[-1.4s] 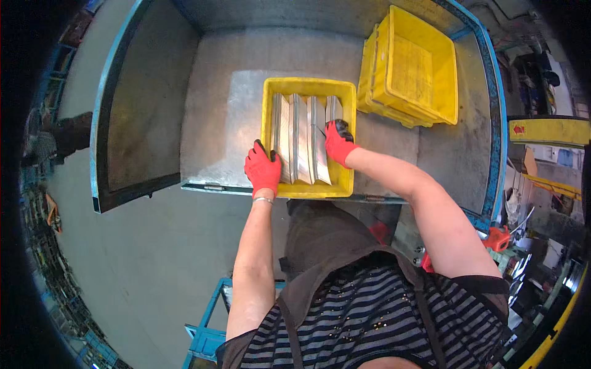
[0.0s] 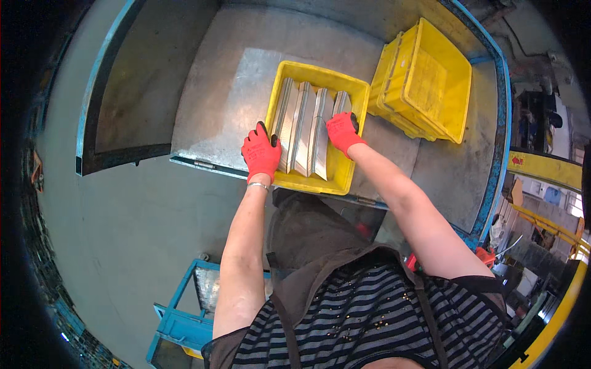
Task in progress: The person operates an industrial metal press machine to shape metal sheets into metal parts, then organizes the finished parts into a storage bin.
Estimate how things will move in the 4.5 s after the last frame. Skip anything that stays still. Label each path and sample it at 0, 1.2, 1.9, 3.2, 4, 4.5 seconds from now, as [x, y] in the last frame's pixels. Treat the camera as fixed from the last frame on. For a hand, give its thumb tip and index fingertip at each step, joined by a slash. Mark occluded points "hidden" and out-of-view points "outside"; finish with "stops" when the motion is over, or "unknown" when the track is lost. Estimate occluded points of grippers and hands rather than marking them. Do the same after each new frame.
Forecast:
left hand: [276, 140]/[260, 124] [338, 146]/[332, 144] [342, 144]/[336, 141] [272, 142]/[269, 132] [320, 154]/[315, 132] [341, 151]/[341, 140]
right hand: [336, 130]/[336, 128] [346, 122]/[361, 104] [346, 123]/[362, 104] [348, 142]/[356, 135] [346, 151]/[365, 139] [351, 150]/[361, 140]

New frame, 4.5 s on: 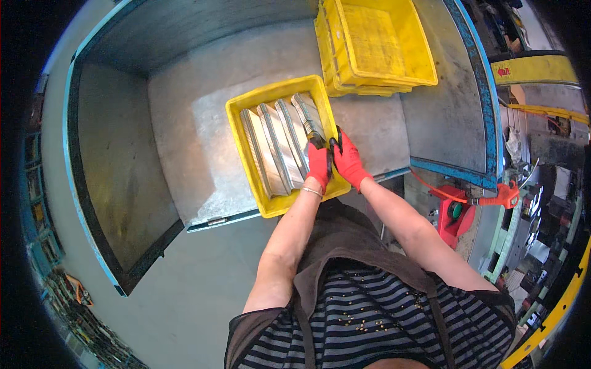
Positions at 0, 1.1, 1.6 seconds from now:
small dark metal piece: [315, 137] [316, 139] [291, 167]
left hand: [325, 147]/[320, 135] [325, 141]/[324, 142] [299, 173]/[286, 160]

